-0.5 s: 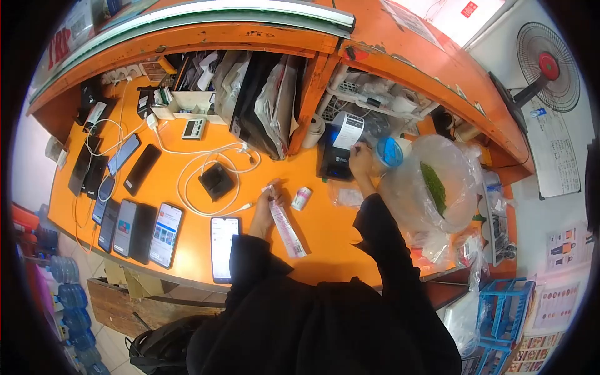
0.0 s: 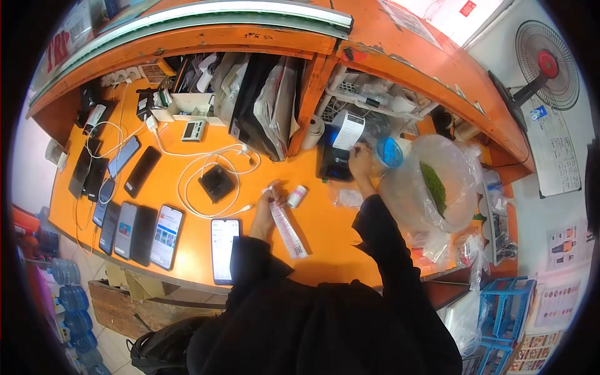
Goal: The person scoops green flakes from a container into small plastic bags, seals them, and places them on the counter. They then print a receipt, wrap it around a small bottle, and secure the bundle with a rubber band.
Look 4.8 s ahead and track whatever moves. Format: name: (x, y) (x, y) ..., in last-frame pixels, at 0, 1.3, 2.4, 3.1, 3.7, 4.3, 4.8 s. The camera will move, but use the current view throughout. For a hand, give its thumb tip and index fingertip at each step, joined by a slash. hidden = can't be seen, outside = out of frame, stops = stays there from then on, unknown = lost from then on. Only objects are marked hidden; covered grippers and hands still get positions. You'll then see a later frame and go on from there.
long pink-and-white receipt strip: (286, 228) (288, 229) (279, 227) (361, 256) (353, 248) (399, 293) (392, 322)
white receipt with black print: (350, 131) (358, 129) (339, 242) (367, 246) (359, 229) (420, 260) (422, 290)
small curled pink-and-white receipt: (297, 196) (297, 196) hidden (308, 190) (312, 181) (312, 181) hidden
left hand: (273, 192)/(278, 181) (274, 192)/(278, 182) (334, 225)/(332, 222) (318, 191)/(320, 169) (354, 219)/(356, 213) (423, 266)/(424, 265) (423, 298)/(428, 291)
right hand: (352, 146)/(356, 144) (354, 142)/(355, 141) (338, 233)/(335, 228) (375, 235)/(378, 239) (354, 247)/(364, 227) (405, 294)/(404, 288) (365, 351)/(362, 349)

